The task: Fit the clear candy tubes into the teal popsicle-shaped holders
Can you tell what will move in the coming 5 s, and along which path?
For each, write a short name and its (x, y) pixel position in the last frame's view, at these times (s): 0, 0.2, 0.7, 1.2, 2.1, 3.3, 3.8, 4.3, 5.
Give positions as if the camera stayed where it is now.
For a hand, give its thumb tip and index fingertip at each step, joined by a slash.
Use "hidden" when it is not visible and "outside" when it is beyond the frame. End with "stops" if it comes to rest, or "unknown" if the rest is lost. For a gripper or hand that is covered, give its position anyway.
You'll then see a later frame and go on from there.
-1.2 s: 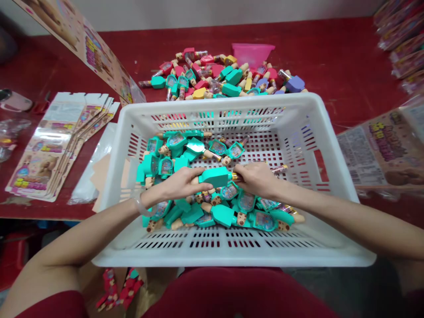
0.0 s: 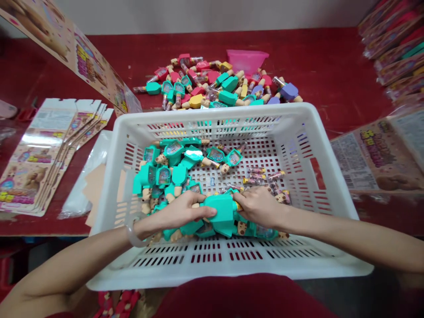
teal popsicle-shaped holder: (220, 208) (221, 209) (221, 212) (223, 213) (219, 213) (206, 89) (230, 98) stops
teal popsicle-shaped holder: (233, 158) (233, 158) (233, 158) (233, 158) (233, 158) (233, 158) (200, 145) (204, 166) (218, 196)
clear candy tube: hidden hidden hidden hidden hidden hidden hidden (223, 158) (240, 193)
left hand: (220, 212)/(198, 215) (220, 216)/(199, 219) (217, 215)/(197, 219) (220, 215)/(201, 227) (220, 226)/(213, 225) (191, 175)/(186, 164) (199, 169)/(193, 154) (204, 183)/(199, 178) (218, 210)/(215, 197)
right hand: (240, 204)/(239, 203) (241, 209)/(239, 205) (242, 209)/(239, 207) (243, 211)/(240, 206) (240, 201)/(237, 204) (219, 83)/(223, 69) (203, 148)/(205, 148) (222, 165)/(220, 159) (238, 188)/(239, 190)

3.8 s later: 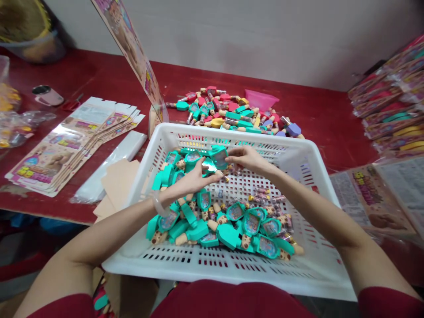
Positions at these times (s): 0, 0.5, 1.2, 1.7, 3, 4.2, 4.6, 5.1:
teal popsicle-shaped holder: (218, 158) (220, 176) (235, 203) (235, 217) (233, 211) (256, 130) stops
teal popsicle-shaped holder: hidden hidden hidden hidden hidden (222, 193) (220, 202) (225, 210)
clear candy tube: hidden (235, 173) (250, 204) hidden (248, 215) (269, 131) stops
clear candy tube: hidden hidden hidden hidden hidden (246, 191) (243, 199) (244, 216)
left hand: (219, 176)/(213, 164) (223, 189)/(216, 186) (234, 214)/(230, 204) (240, 212)/(229, 228) (218, 207)/(227, 203) (222, 187)/(224, 187) (229, 202)/(227, 199) (235, 218)/(231, 210)
right hand: (223, 161)/(223, 162) (234, 179)/(232, 174) (249, 201)/(249, 202) (250, 212)/(247, 215) (237, 228)/(248, 225) (246, 199)/(244, 188) (242, 205)/(237, 198) (238, 221)/(239, 214)

